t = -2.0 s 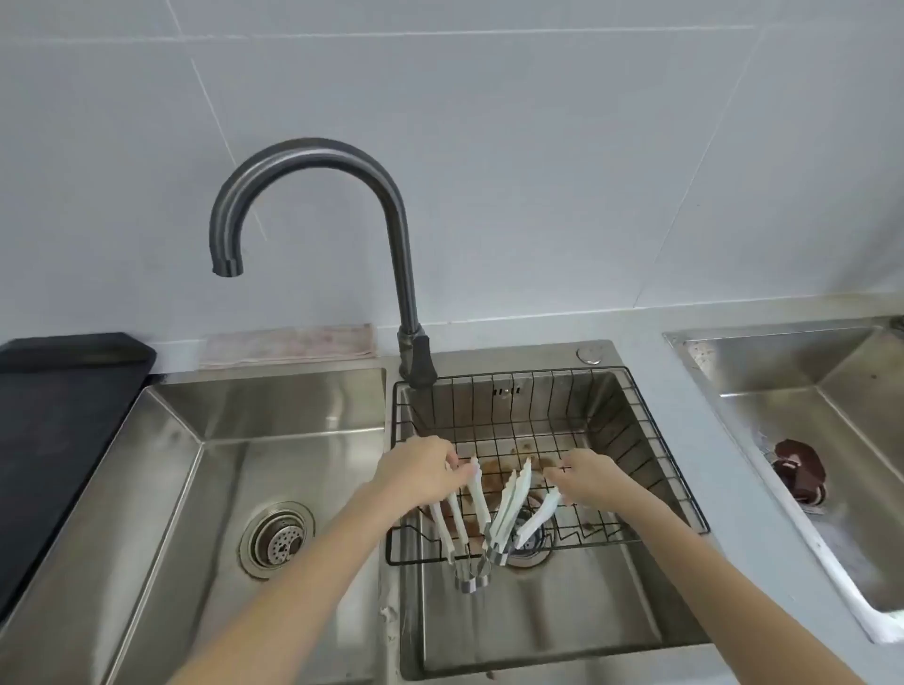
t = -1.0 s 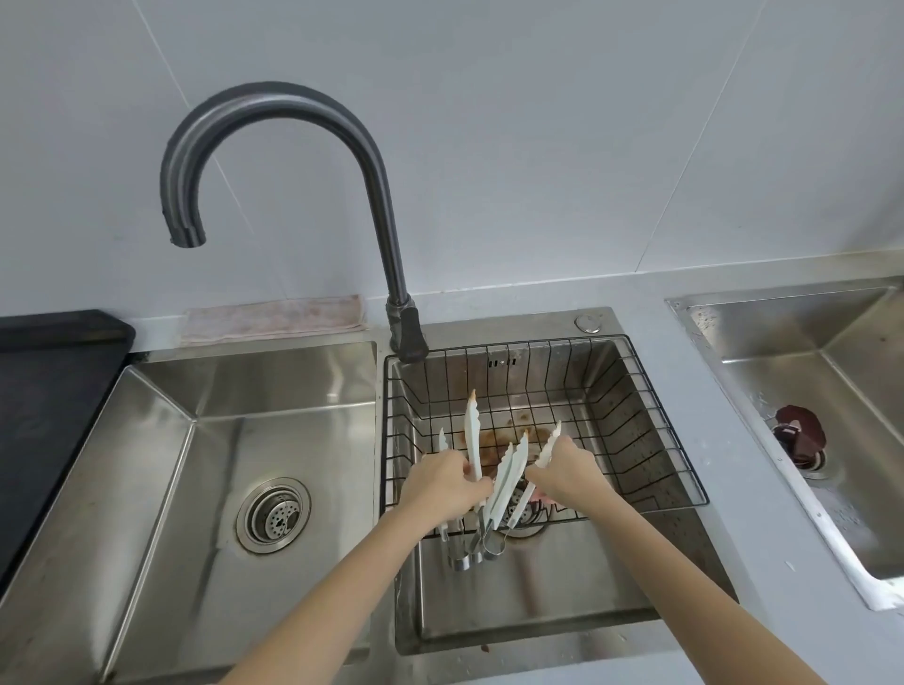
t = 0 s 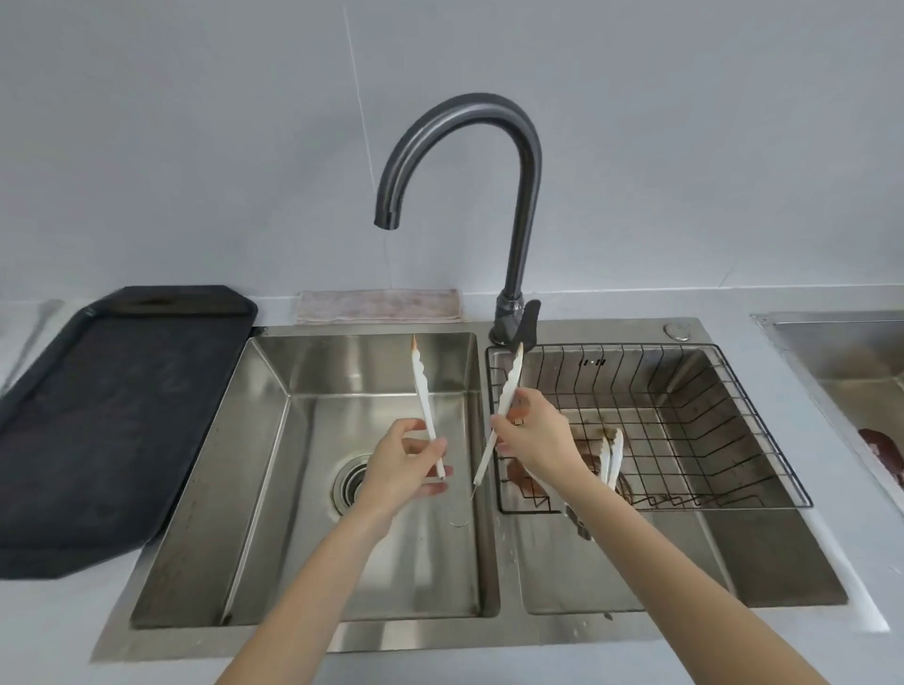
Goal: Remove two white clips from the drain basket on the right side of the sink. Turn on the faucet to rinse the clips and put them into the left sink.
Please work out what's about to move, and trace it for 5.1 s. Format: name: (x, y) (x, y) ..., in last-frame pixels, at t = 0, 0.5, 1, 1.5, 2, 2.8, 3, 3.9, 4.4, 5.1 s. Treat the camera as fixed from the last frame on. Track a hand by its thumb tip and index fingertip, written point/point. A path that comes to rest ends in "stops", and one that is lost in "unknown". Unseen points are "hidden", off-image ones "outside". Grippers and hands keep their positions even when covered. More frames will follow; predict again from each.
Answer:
white tongs with metal hinge: (463, 435) (415, 419) (387, 430) (392, 453) (391, 452) (353, 416) (351, 412) (349, 425) (383, 418) (418, 417)
left hand: (445, 437)/(433, 423) (396, 426)/(383, 407) (373, 452)/(381, 446) (371, 471)/(382, 461) (370, 474)/(383, 462) (337, 435)/(321, 406) (338, 425)/(319, 394) (340, 443)/(347, 431) (367, 426)/(369, 416) (398, 372)/(408, 368)
right hand: (491, 414)/(504, 391) (512, 334)/(541, 315) (522, 300)/(528, 310) (524, 309)/(530, 319) (524, 319)/(532, 315) (399, 372)/(381, 377) (397, 367)/(379, 375) (379, 335)/(378, 340) (416, 364)/(413, 372) (450, 408)/(435, 421)

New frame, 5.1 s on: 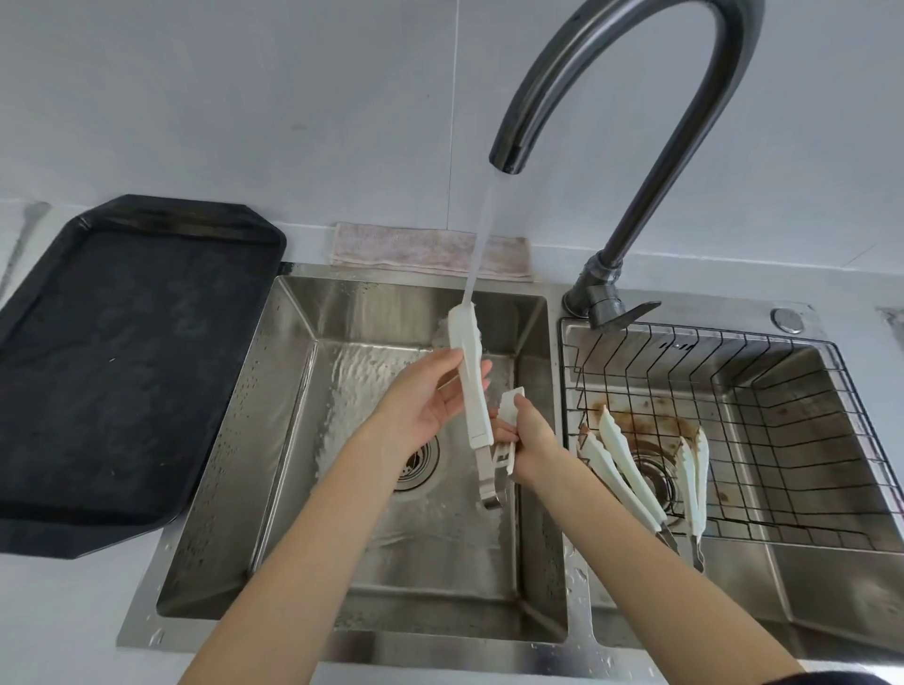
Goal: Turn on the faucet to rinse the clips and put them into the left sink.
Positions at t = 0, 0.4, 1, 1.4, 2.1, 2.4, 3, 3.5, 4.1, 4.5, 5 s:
white tongs with metal hinge: (487, 410) (494, 413) (503, 379) (493, 382) (508, 401) (485, 398) (445, 375) (448, 437) (451, 470) (450, 471) (449, 478)
left hand: (467, 353)/(479, 348) (462, 348)/(473, 355) (468, 335)/(481, 339) (463, 303)/(475, 320) (471, 329)/(494, 300) (439, 337)/(446, 307) (414, 366)/(402, 335) (421, 416)/(408, 381) (434, 453)/(434, 435) (436, 459)/(436, 439) (445, 449)/(439, 417)
right hand: (514, 391)/(500, 409) (537, 363)/(529, 374) (505, 333)/(525, 300) (511, 377)/(518, 373) (513, 384)/(526, 396) (477, 352)/(505, 304) (465, 300)/(469, 308) (481, 395)/(480, 398) (473, 445)/(472, 436) (474, 447)/(478, 437) (470, 448)/(485, 409)

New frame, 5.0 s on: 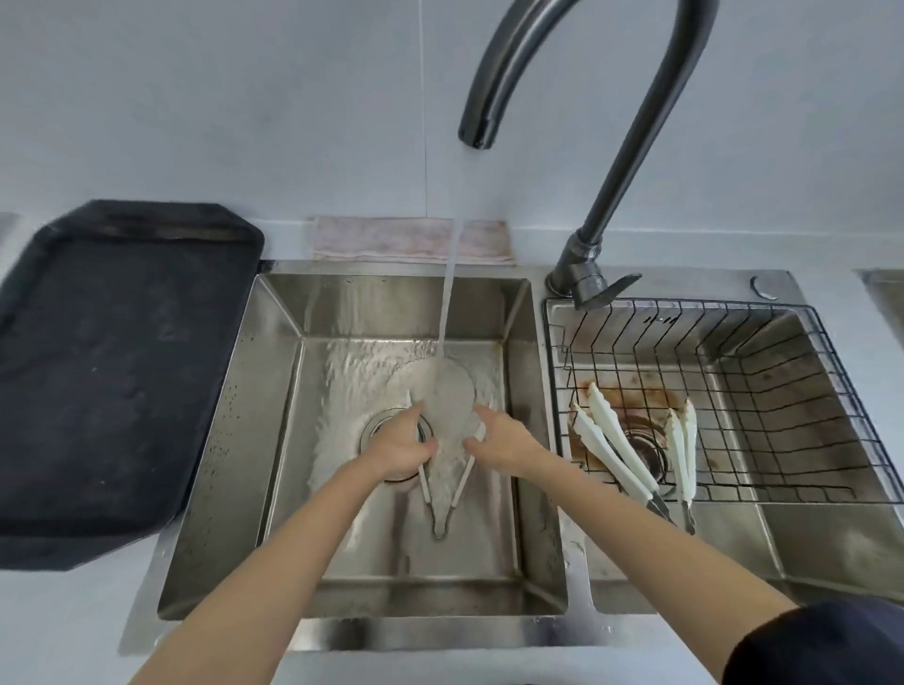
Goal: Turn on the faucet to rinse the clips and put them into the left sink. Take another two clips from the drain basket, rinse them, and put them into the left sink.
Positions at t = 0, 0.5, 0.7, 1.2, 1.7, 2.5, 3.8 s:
white tongs with metal hinge: (647, 455) (647, 455) (647, 455) (645, 461) (650, 460) (607, 424) (425, 395)
left hand: (437, 436)/(430, 405) (539, 416)/(537, 363) (594, 430)/(587, 381) (651, 456)/(619, 427) (647, 463)/(620, 456) (603, 403)/(571, 382) (393, 405)/(406, 400)
right hand: (462, 434)/(475, 394) (583, 416)/(581, 376) (642, 420)/(633, 385) (655, 453)/(675, 426) (669, 452)/(675, 434) (647, 427)/(670, 379) (446, 328)/(456, 307)

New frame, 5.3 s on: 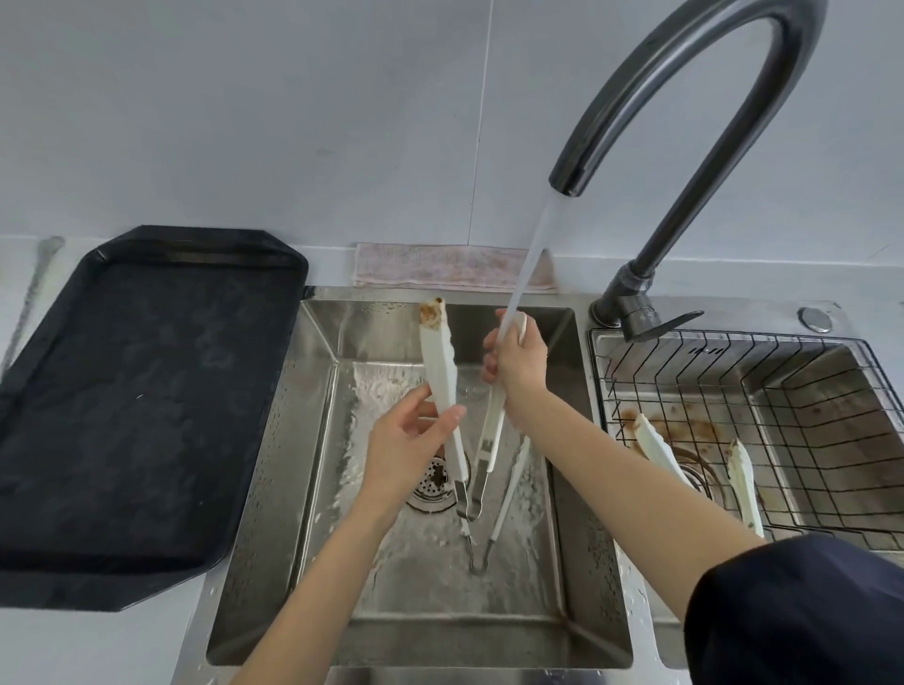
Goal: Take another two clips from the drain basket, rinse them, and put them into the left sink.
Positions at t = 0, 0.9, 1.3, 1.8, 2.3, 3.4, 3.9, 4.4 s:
white tongs with metal hinge: (470, 410) (521, 406) (537, 406) (561, 402) (569, 401) (498, 402) (481, 496) (481, 527)
left hand: (462, 402)/(456, 372) (520, 348)/(530, 340) (517, 314)/(527, 324) (485, 345)/(500, 337) (513, 329)/(527, 313) (466, 381)/(447, 331) (448, 468)/(434, 437) (452, 498)/(440, 469)
right hand: (508, 323)/(494, 319) (554, 375)/(545, 376) (621, 340)/(596, 333) (577, 314)/(596, 275) (576, 327)/(598, 278) (535, 301)/(522, 317) (506, 466)/(525, 467) (512, 501)/(535, 495)

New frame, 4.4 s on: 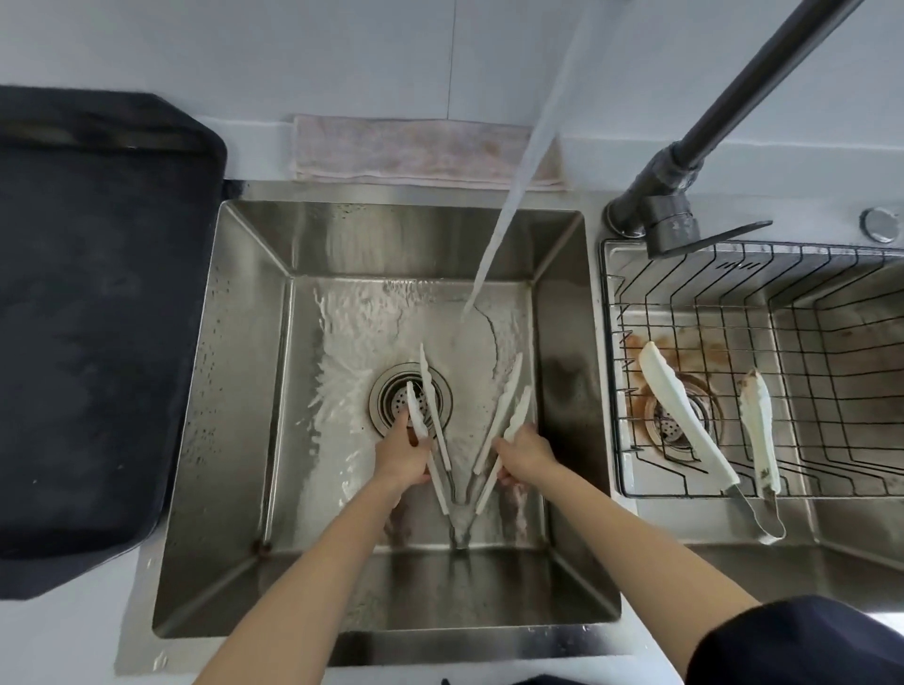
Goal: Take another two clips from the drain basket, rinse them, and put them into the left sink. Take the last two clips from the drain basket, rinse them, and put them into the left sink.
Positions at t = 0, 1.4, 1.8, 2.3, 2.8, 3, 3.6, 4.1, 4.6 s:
white tongs with metal hinge: (726, 438) (726, 438) (726, 438) (719, 440) (736, 428) (745, 421) (571, 441) (459, 383) (424, 356)
left hand: (430, 436)/(418, 402) (609, 394)/(588, 333) (733, 422)/(705, 362) (735, 436)/(689, 398) (739, 425)/(711, 358) (737, 400)/(691, 337) (555, 415)/(514, 369) (461, 369)/(411, 302) (421, 341)/(382, 280)
right hand: (497, 435)/(522, 424) (669, 412)/(665, 356) (743, 417)/(744, 381) (747, 417)/(757, 383) (763, 398)/(793, 339) (780, 385)/(810, 317) (623, 379)/(604, 345) (515, 327)/(496, 305) (484, 277)/(465, 286)

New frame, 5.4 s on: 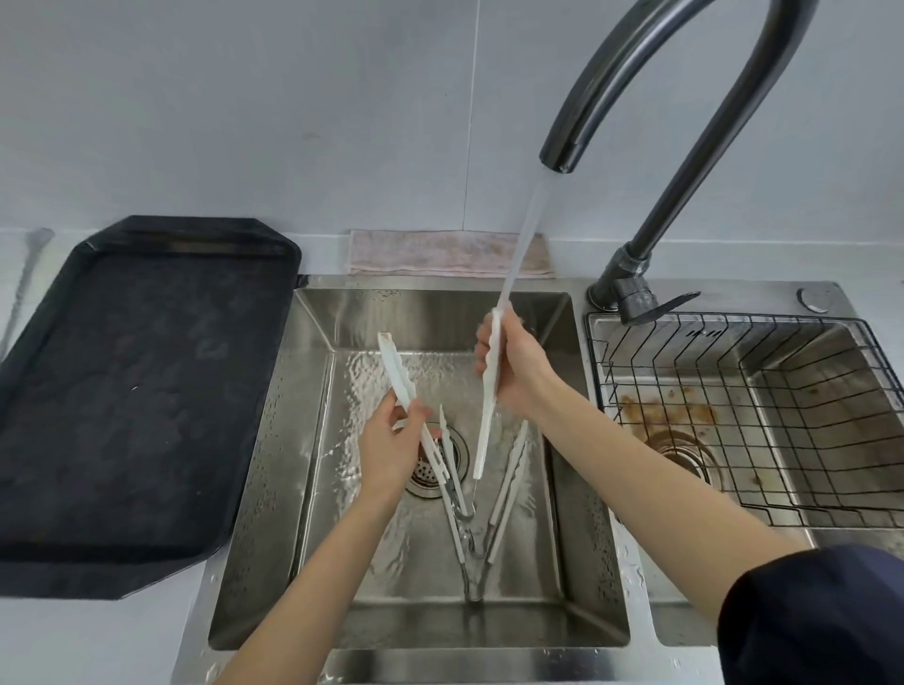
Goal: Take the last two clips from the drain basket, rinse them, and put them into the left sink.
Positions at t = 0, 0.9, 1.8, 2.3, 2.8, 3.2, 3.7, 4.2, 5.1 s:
white tongs with metal hinge: (455, 417) (518, 398) (530, 416) (525, 425) (525, 410) (485, 385) (481, 423) (483, 511) (477, 496)
left hand: (418, 396)/(428, 398) (484, 384)/(488, 374) (493, 344)/(504, 345) (510, 306)/(521, 322) (513, 314)/(522, 312) (423, 341)/(445, 340) (458, 413)/(428, 357) (451, 486)/(436, 441) (448, 468)/(439, 428)
right hand: (499, 302)/(487, 330) (520, 323)/(531, 320) (555, 359)/(530, 379) (543, 377)/(519, 393) (552, 353)/(524, 363) (487, 317)/(492, 310) (512, 360)/(502, 367) (522, 452)/(524, 452) (522, 441)/(523, 449)

